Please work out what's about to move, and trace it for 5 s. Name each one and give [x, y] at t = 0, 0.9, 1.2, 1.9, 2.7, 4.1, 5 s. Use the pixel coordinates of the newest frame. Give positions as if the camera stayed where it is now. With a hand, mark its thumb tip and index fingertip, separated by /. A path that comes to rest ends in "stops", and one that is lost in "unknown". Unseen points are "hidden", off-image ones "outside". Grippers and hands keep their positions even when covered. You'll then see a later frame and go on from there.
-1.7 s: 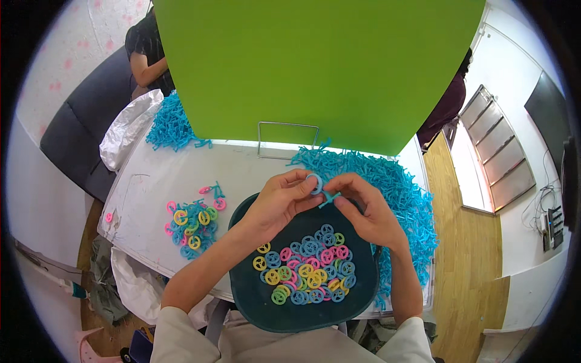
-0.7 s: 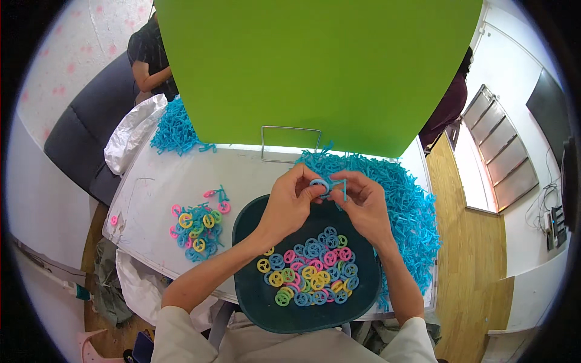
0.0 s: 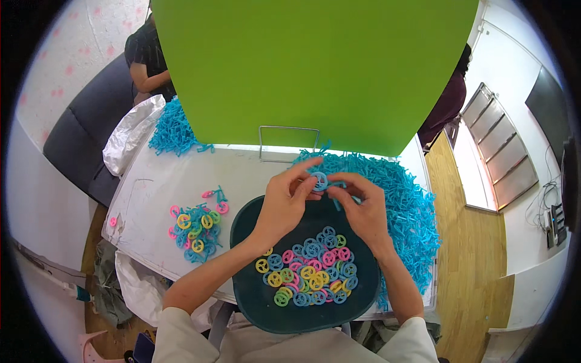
light blue plastic wheel: [319, 181] [316, 176] [314, 206] [311, 191] [313, 197] [324, 191] [326, 189]
left hand: [318, 179]/[324, 172] [310, 171]/[315, 166] [328, 194]/[332, 197] [309, 188]/[308, 187] [313, 192]/[312, 195] [316, 192]/[321, 180] [320, 191]/[322, 185]
right hand: [331, 190]/[332, 177] [336, 191]/[333, 174] [336, 201]/[332, 186] [337, 193]/[338, 185] [338, 199]/[334, 188] [338, 186]/[330, 189] [341, 185]/[340, 184]

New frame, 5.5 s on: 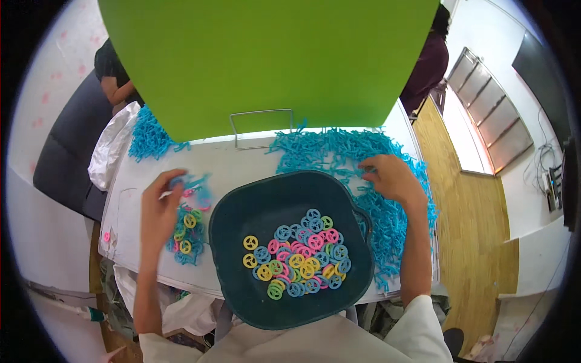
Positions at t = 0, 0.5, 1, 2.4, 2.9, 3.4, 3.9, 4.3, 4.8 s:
light blue plastic wheel: hidden hidden hidden [306, 168] [305, 165] [301, 170] [339, 174] [334, 177] [329, 181]
teal toy bicycle frame: hidden hidden hidden [324, 166] [324, 163] [324, 156] [333, 152] [324, 166] [318, 173]
left hand: [183, 188]/[186, 176] [197, 204]/[201, 191] [305, 219]/[317, 211] [294, 173]/[299, 161] [296, 174]/[295, 165] [291, 179]/[294, 162] [277, 234]/[283, 218] [295, 181]/[288, 177] [294, 176]/[291, 175]
right hand: [366, 177]/[363, 166] [355, 176]/[356, 173] [352, 142]/[346, 138] [316, 176]/[316, 162] [317, 170]/[314, 162] [325, 163]/[324, 142] [341, 143]/[324, 133] [314, 168]/[310, 162] [305, 179]/[308, 171]

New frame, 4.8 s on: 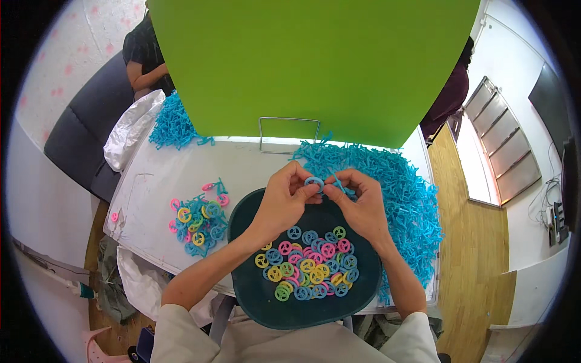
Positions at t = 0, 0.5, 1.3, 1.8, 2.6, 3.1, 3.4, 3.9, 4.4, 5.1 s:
light blue plastic wheel: [348, 192] [344, 206] [335, 197] [334, 203] [333, 209] [325, 196] [277, 198] hidden hidden hidden
teal toy bicycle frame: [339, 184] [340, 183] [339, 179] [339, 184] [338, 189] [336, 185] [276, 182] hidden hidden hidden
light blue plastic wheel: [314, 184] [319, 184] [320, 174] [326, 176] [325, 181] [320, 180] [266, 169] hidden hidden hidden
left hand: [317, 184]/[314, 183] [320, 185]/[315, 184] [316, 172]/[323, 162] [320, 173]/[327, 164] [320, 178]/[325, 169] [312, 176]/[318, 170] [259, 161]/[265, 157] [226, 193]/[230, 176] [304, 237]/[312, 230] [326, 178]/[327, 172]
right hand: [326, 189]/[329, 181] [331, 184]/[330, 178] [334, 182]/[335, 173] [337, 179]/[336, 178] [335, 181]/[336, 183] [328, 190]/[331, 179] [354, 183]/[352, 159] [375, 211]/[372, 199] [366, 217]/[362, 204] [371, 185]/[361, 173]

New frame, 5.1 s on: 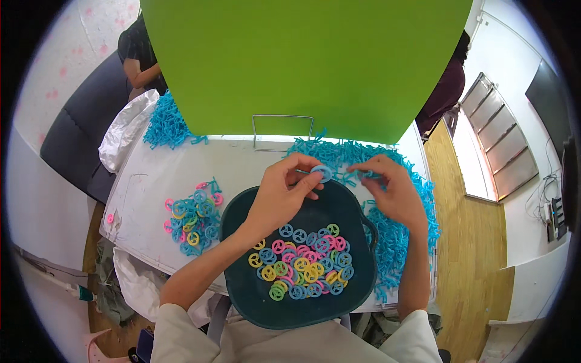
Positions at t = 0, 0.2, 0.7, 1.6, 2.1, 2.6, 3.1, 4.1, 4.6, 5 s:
light blue plastic wheel: [320, 173] [324, 182] [311, 183] [321, 181] [319, 179] [322, 178] [326, 175] hidden hidden hidden
teal toy bicycle frame: [355, 174] [342, 186] [332, 190] [341, 178] [340, 176] [341, 184] [343, 164] [350, 177] [352, 170] [347, 176]
left hand: [321, 175]/[322, 168] [322, 181]/[324, 177] [309, 179]/[312, 178] [310, 181]/[321, 174] [308, 180]/[315, 174] [298, 178]/[314, 170] [312, 185]/[322, 171] [320, 160]/[317, 154] [329, 163]/[326, 162] [323, 169]/[319, 167]
right hand: [367, 182]/[356, 169] [352, 193]/[337, 178] [333, 195]/[335, 184] [335, 188]/[337, 186] [331, 182]/[332, 181] [337, 183]/[343, 180] [336, 175]/[336, 162] [337, 175]/[339, 165] [336, 175]/[340, 167] [331, 178]/[336, 174]

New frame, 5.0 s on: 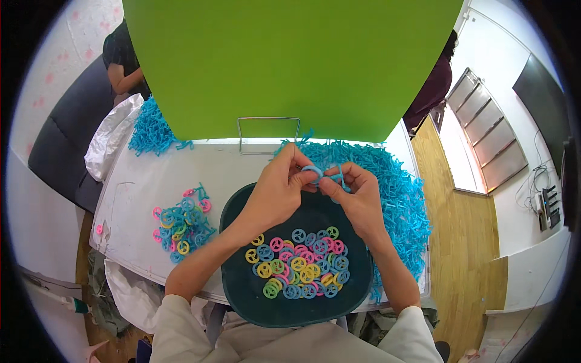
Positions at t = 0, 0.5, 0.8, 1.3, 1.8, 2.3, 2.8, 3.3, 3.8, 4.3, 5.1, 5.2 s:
teal toy bicycle frame: [337, 179] [331, 177] [332, 176] [327, 186] [328, 187] [337, 175] [336, 177] hidden hidden hidden hidden hidden
light blue plastic wheel: [311, 173] [310, 172] [316, 166] [319, 167] [318, 170] [322, 168] [319, 168] hidden hidden hidden hidden hidden
light blue plastic wheel: hidden hidden hidden hidden hidden hidden hidden hidden hidden [316, 194] [325, 162] [322, 159]
left hand: [312, 172]/[308, 170] [304, 172]/[303, 165] [310, 164]/[311, 155] [310, 168]/[315, 160] [312, 169]/[314, 165] [313, 167]/[310, 165] [313, 165]/[319, 157] [190, 187]/[192, 184] [296, 236]/[304, 225] [316, 200]/[315, 188] [330, 167]/[330, 157] [326, 163]/[326, 154]
right hand: [320, 181]/[325, 177] [319, 181]/[324, 156] [326, 177]/[327, 166] [326, 176]/[328, 176] [324, 174]/[326, 183] [328, 176]/[334, 168] [329, 181]/[337, 165] [369, 201]/[365, 190] [360, 194]/[358, 190] [365, 203]/[361, 197] [345, 167]/[346, 158] [337, 177]/[336, 162]

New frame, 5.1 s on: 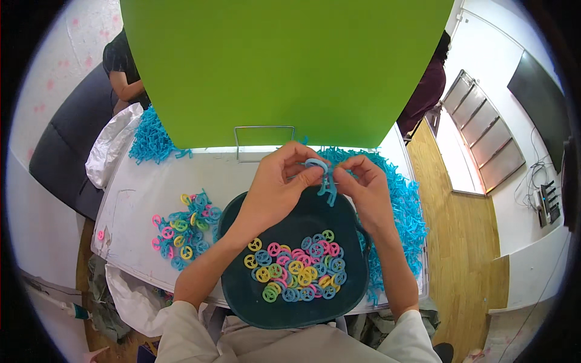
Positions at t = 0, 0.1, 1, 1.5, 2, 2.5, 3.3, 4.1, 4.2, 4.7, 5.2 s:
light blue plastic wheel: [316, 167] [313, 165] [317, 171] [311, 175] [316, 170] [320, 173] [324, 171] [347, 165] [351, 170] [344, 180] hidden
teal toy bicycle frame: [328, 186] [320, 188] [343, 173] [331, 182] [338, 170] [339, 176] [339, 161] [365, 154] [363, 152] [335, 172] [336, 171]
light blue plastic wheel: hidden hidden hidden hidden hidden hidden hidden hidden hidden [313, 178] [312, 164]
left hand: [321, 172]/[321, 163] [317, 168]/[317, 159] [320, 171]/[320, 168] [313, 178]/[314, 173] [310, 168]/[319, 162] [305, 171]/[318, 157] [315, 174]/[321, 165] [304, 234]/[312, 219] [307, 245]/[319, 233] [311, 186]/[316, 177] [310, 162]/[313, 159]
right hand: [337, 172]/[338, 163] [329, 181]/[327, 168] [335, 180]/[334, 167] [328, 186]/[326, 179] [331, 174]/[331, 166] [334, 174]/[328, 176] [336, 166]/[329, 160] [365, 157]/[364, 137] [365, 156]/[358, 135] [322, 177]/[320, 164] [326, 175]/[325, 168]

